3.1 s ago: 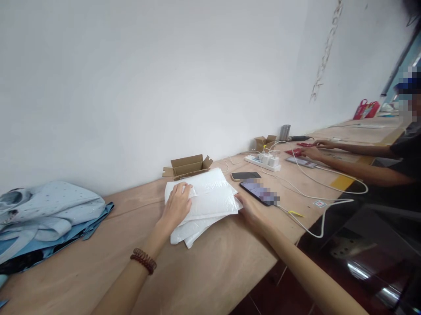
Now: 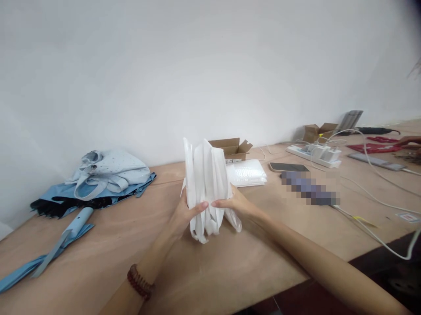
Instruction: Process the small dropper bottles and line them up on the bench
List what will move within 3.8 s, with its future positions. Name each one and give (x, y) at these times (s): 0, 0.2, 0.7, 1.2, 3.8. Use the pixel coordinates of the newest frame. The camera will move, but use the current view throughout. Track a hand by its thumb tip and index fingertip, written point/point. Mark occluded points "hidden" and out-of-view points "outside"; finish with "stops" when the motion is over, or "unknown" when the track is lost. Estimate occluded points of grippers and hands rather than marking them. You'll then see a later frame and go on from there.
bunch of white padded sleeves: (208, 188) (205, 189) (202, 182) (189, 175) (212, 174)
right hand: (215, 203)/(211, 179) (214, 209)/(210, 180) (210, 203)/(210, 181) (219, 188)/(218, 169) (213, 186)/(223, 171)

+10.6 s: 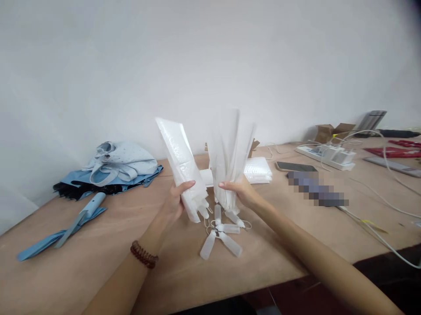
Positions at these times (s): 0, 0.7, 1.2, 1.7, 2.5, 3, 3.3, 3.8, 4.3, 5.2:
bunch of white padded sleeves: (207, 166) (198, 161) (198, 166) (199, 162) (175, 156) (206, 167) (204, 158) (206, 161) (207, 160) (204, 156)
left hand: (194, 183)/(194, 175) (192, 178)/(187, 163) (199, 184)/(194, 170) (198, 182)/(189, 167) (190, 181)/(186, 165) (209, 192)/(203, 176) (202, 182)/(193, 170) (212, 188)/(206, 173) (215, 197)/(208, 171) unknown
right hand: (218, 184)/(215, 169) (207, 184)/(206, 171) (207, 190)/(208, 169) (210, 183)/(220, 161) (207, 198)/(212, 169) (210, 190)/(217, 167) (216, 177)/(225, 163) (211, 182)/(220, 162) (207, 188)/(216, 163) (219, 174)/(224, 155)

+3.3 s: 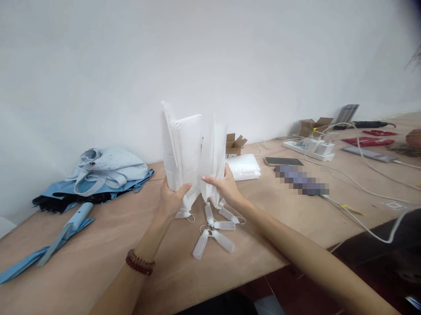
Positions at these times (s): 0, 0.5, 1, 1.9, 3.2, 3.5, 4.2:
bunch of white padded sleeves: (192, 159) (194, 162) (194, 161) (191, 158) (183, 160) (188, 171) (185, 171)
left hand: (192, 183)/(183, 172) (201, 189)/(195, 174) (204, 197)/(197, 172) unknown
right hand: (205, 178)/(214, 162) (200, 183)/(209, 162) (197, 189)/(204, 164) (207, 174)/(211, 155) (202, 180)/(209, 162) (200, 189)/(198, 168) (193, 200)/(194, 168)

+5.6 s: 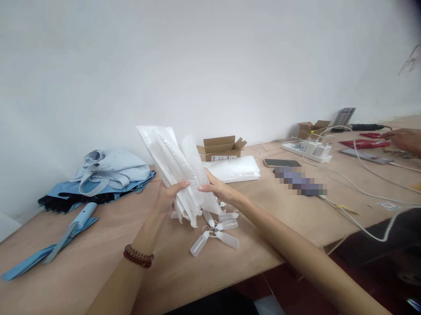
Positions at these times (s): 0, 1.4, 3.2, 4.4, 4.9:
bunch of white padded sleeves: (179, 173) (167, 171) (146, 207) (170, 182) (174, 179)
left hand: (190, 180)/(187, 168) (175, 176)/(174, 167) (122, 223)/(120, 203) (156, 182)/(150, 181) unknown
right hand: (197, 187)/(190, 167) (175, 168)/(183, 149) (179, 200)/(177, 181) (246, 168)/(241, 152) (246, 170)/(240, 159)

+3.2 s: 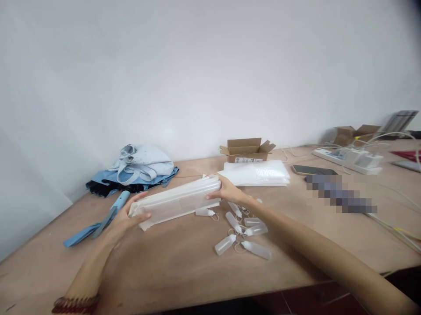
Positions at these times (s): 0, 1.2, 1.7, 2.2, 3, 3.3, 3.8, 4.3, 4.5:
bunch of white padded sleeves: (176, 200) (195, 179) (200, 177) (200, 177) (200, 177) (200, 177) (200, 177) (202, 177) (202, 173)
stack of glossy white bubble mailers: (255, 174) (252, 168) (251, 170) (251, 170) (260, 169) (283, 143) (271, 163) (275, 156) (279, 156)
left hand: (158, 213)/(154, 194) (183, 178)/(177, 177) unknown
right hand: (207, 198)/(205, 179) (276, 173)/(270, 156) (275, 175)/(269, 162) (276, 179)/(269, 163) (297, 154)/(283, 161) (307, 148)/(285, 145) (272, 171)/(264, 160) (282, 161)/(273, 154) (285, 160)/(275, 153)

